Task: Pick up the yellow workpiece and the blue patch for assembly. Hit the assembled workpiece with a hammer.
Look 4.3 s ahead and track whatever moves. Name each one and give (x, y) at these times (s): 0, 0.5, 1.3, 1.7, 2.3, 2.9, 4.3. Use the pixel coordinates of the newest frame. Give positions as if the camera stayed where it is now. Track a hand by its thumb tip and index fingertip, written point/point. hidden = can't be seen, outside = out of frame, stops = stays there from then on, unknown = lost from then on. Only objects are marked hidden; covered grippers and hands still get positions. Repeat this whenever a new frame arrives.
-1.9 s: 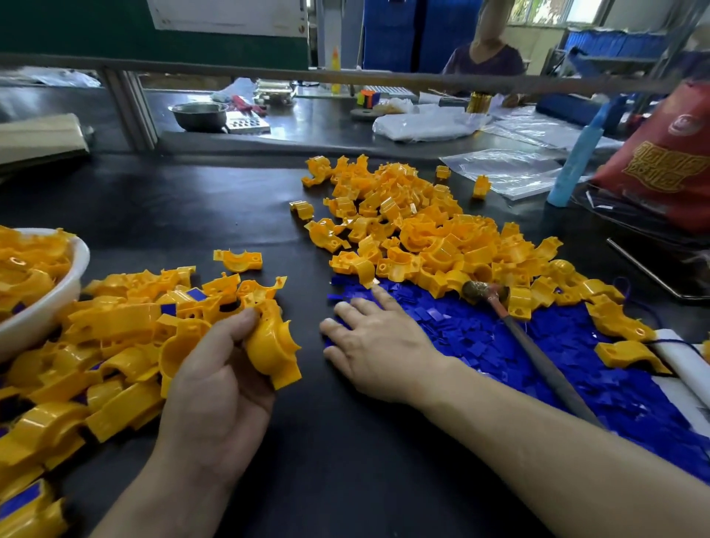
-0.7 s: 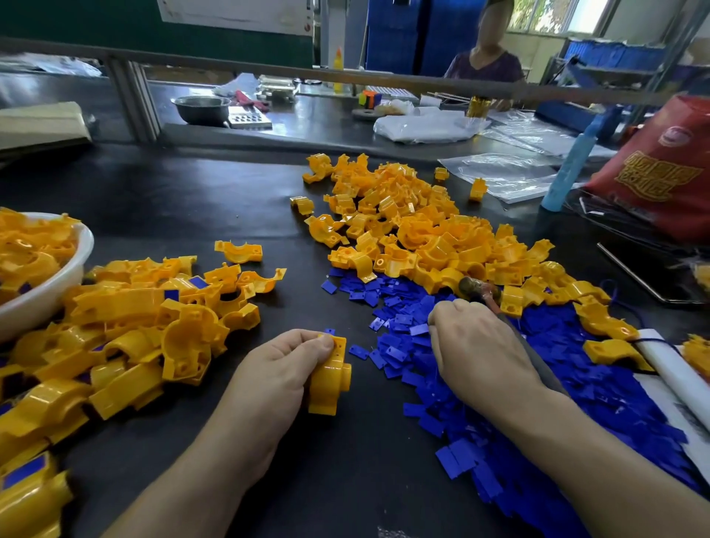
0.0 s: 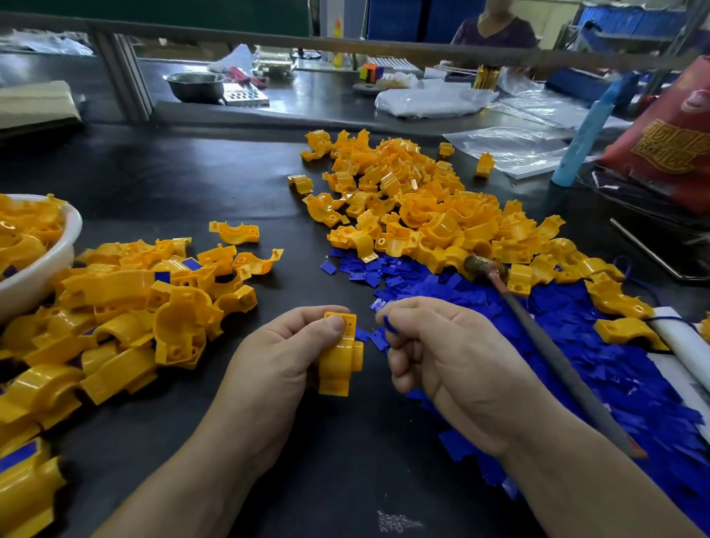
hammer with gray handle: (547, 349) (547, 349) (547, 349) (547, 349) (547, 349) (547, 349) (557, 319)
yellow plastic clamp: (338, 354) (350, 361) (358, 362) (360, 364) (359, 375) (360, 382) (311, 357)
small blue patch: (389, 324) (370, 330) (367, 331) (367, 330) (368, 336) (367, 342) (323, 348)
left hand: (340, 325)/(354, 311) (358, 341)/(351, 318) (358, 344)/(367, 322) (359, 341)/(368, 321) (361, 336)/(370, 326) (362, 344)/(377, 337) (335, 368)/(305, 332)
right hand: (384, 314)/(371, 332) (379, 322)/(369, 319) (372, 332)/(366, 326) (368, 336)/(367, 331) (374, 333)/(361, 319) (370, 338)/(360, 332) (562, 326)/(560, 295)

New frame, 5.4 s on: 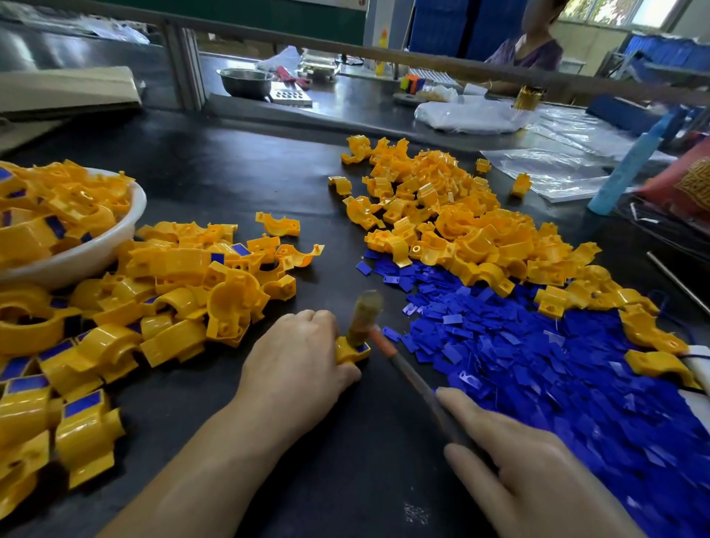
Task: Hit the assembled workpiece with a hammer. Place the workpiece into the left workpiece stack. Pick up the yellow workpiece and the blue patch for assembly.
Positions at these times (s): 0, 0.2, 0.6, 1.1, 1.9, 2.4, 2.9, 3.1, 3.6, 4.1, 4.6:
hammer with gray handle: (419, 386) (431, 375) (443, 373) (455, 370) (529, 295) (573, 351) stops
left hand: (367, 357)/(342, 325) (366, 358)/(341, 327) (367, 361)/(342, 328) (368, 353)/(340, 328) (226, 219)/(296, 235) (274, 237)/(336, 262) (340, 263)/(367, 297) (368, 282)/(378, 311) (400, 356)/(391, 296) (422, 374)/(425, 308) (414, 367)/(420, 290)
right hand: (437, 447)/(429, 381) (452, 439)/(444, 381) unknown

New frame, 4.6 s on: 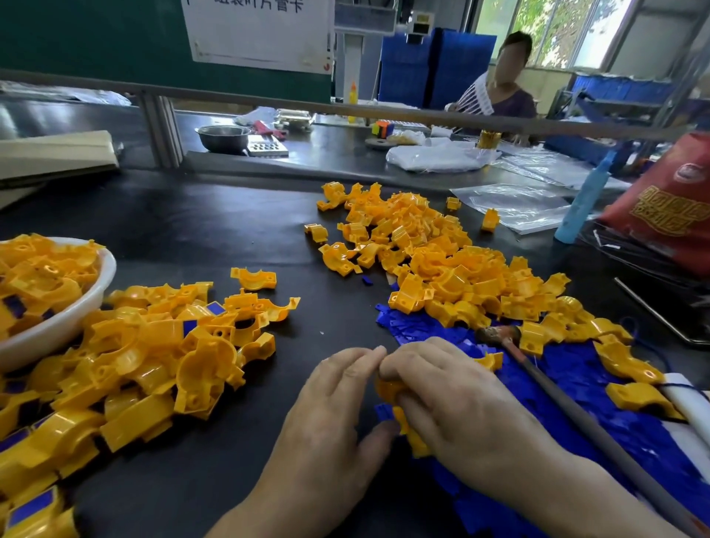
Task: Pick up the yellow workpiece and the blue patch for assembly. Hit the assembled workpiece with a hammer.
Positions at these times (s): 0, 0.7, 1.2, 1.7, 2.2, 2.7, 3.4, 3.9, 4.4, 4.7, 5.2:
yellow plastic clamp: (388, 388) (387, 407) (355, 376) (313, 374) (348, 401) (362, 411) (387, 418) (390, 424) (392, 433) (394, 439) (329, 425)
small blue patch: hidden hidden hidden (466, 372) (462, 370) (442, 377) (406, 388) (395, 390) (393, 392) (396, 399) (340, 410)
yellow plastic clamp: (413, 435) (403, 464) stops
yellow plastic clamp: (488, 362) (471, 372) stops
left hand: (393, 427)/(391, 346) (408, 429)/(404, 377) (372, 380)/(356, 352) (319, 351)/(320, 341) (360, 377)/(351, 353) (372, 394)/(364, 366) (397, 411)/(386, 372) (397, 411)/(398, 379) (390, 406)/(398, 390) (390, 410)/(401, 397) (336, 382)/(342, 378)
right hand: (396, 397)/(371, 377) (395, 387)/(377, 353) (451, 419)/(451, 405) (465, 367)/(451, 358) (461, 373)/(453, 359) (451, 372)/(441, 360) (413, 390)/(406, 389) (397, 401)/(390, 392) (405, 400)/(390, 378) (400, 403)/(391, 391) (513, 376)/(509, 349)

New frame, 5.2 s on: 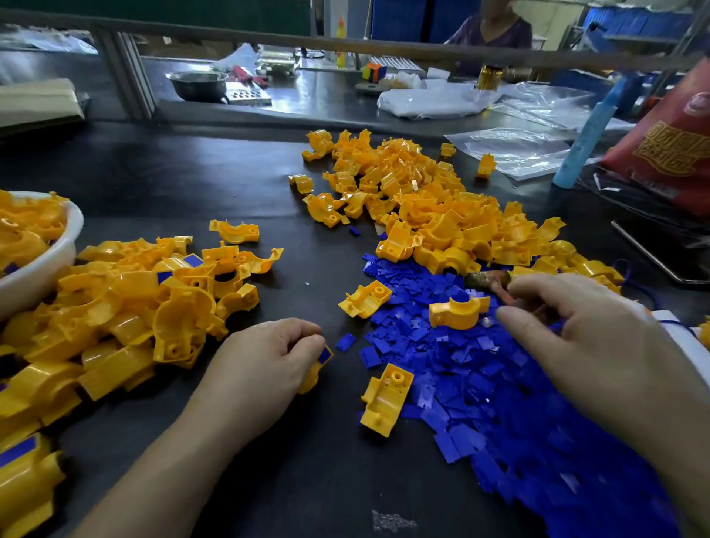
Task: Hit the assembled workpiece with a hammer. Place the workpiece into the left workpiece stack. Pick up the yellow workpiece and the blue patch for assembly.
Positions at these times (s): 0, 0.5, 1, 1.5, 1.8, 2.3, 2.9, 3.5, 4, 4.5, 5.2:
hammer with gray handle: (501, 293) (549, 341) (435, 339) (374, 392) (359, 380) (516, 311) (538, 336) stops
yellow plastic clamp: (313, 369) (304, 352) (304, 347) (304, 346) (304, 348) (251, 256) hidden hidden hidden hidden hidden
small blue patch: (324, 355) (314, 344) (315, 339) (312, 336) (317, 341) hidden hidden hidden hidden hidden hidden
yellow plastic clamp: (386, 399) (386, 399) (386, 399) (386, 399) (386, 399) (386, 399) (375, 406) (382, 370) (319, 353) (328, 355) (335, 360)
left hand: (318, 328)/(326, 325) (323, 362)/(297, 327) (326, 356)/(297, 324) (323, 351)/(296, 326) (323, 352)/(295, 326) (245, 251)/(259, 281) (169, 239)/(243, 254) (398, 399)/(408, 313) (319, 318)/(327, 324) (326, 319)/(334, 324) (338, 325)/(346, 325)
right hand: (497, 313)/(495, 287) (554, 372)/(556, 338) (463, 396)/(457, 360) (420, 441)/(405, 365) (407, 407)/(389, 341) (540, 354)/(525, 308) (362, 438)/(369, 365) (378, 374)/(373, 341) (406, 365)/(406, 333) (403, 344)/(414, 311) (412, 302)/(404, 314)

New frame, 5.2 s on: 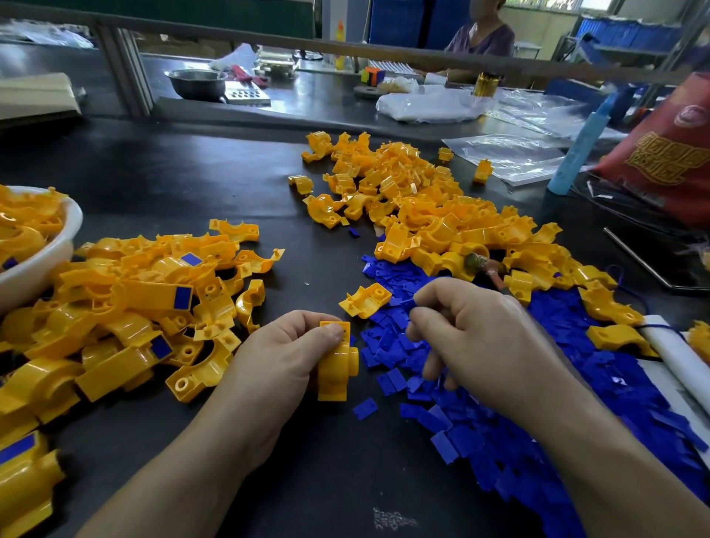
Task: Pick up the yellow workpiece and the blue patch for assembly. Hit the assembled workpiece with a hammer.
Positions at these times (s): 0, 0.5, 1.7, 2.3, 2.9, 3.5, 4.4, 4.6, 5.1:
hammer with gray handle: (538, 331) (538, 331) (538, 331) (538, 331) (538, 331) (543, 318) (404, 372) (387, 369) (509, 313)
yellow plastic clamp: (336, 361) (352, 361) (357, 368) (362, 381) (323, 360) (317, 343) (313, 347) (312, 347) (240, 237)
small blue patch: (408, 305) (363, 331) (363, 335) (365, 343) (332, 344) (329, 330) (326, 332) (328, 334) hidden
left hand: (340, 326)/(348, 326) (359, 343)/(365, 322) (357, 341)/(374, 325) (357, 345)/(378, 332) (322, 321)/(323, 299) (324, 348)/(307, 322) (316, 345)/(302, 322) (316, 347)/(301, 325) (244, 256)/(249, 267)
right hand: (414, 304)/(406, 315) (368, 336)/(366, 335) (370, 334)/(355, 315) (369, 339)/(357, 332) (499, 311)/(494, 293) (564, 344)/(545, 329) (457, 466)/(436, 396) (429, 443)/(414, 385) (530, 355)/(513, 309)

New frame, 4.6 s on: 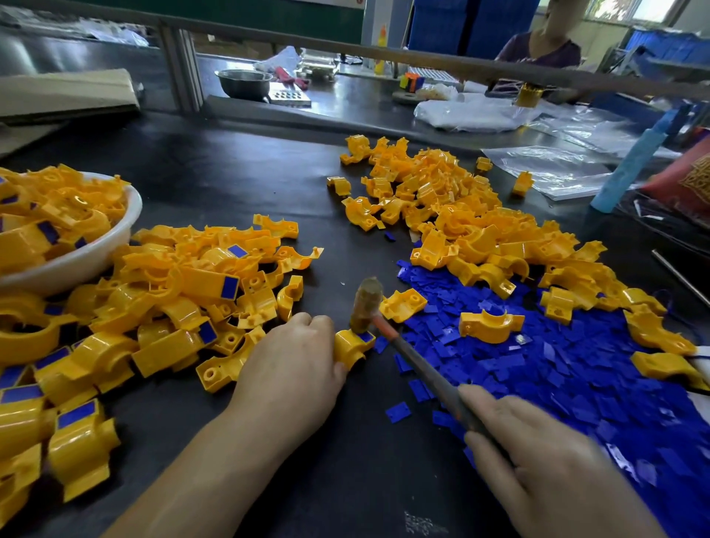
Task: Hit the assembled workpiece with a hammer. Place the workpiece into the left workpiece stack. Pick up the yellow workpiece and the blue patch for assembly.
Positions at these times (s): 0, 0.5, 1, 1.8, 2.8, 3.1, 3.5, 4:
hammer with gray handle: (430, 375) (557, 330) (542, 296) (587, 363) stops
yellow plastic clamp: (351, 346) (293, 234) hidden hidden hidden hidden hidden hidden
yellow plastic clamp: (403, 305) (403, 305) (403, 305) (383, 300) (338, 307) (359, 326) (380, 349) (390, 356)
left hand: (352, 346)/(338, 323) (294, 252)/(296, 263) (280, 243)/(321, 266) (360, 301)/(396, 325) (328, 283)/(340, 280) (354, 303)/(364, 301) (382, 327)/(389, 321) (405, 334)/(399, 320)
right hand: (465, 453)/(452, 393) (574, 376)/(559, 327) (520, 352)/(533, 308) (407, 297)/(397, 288) (387, 364)/(363, 327) (427, 358)/(418, 342) (452, 314)/(446, 322) (422, 323)/(406, 330)

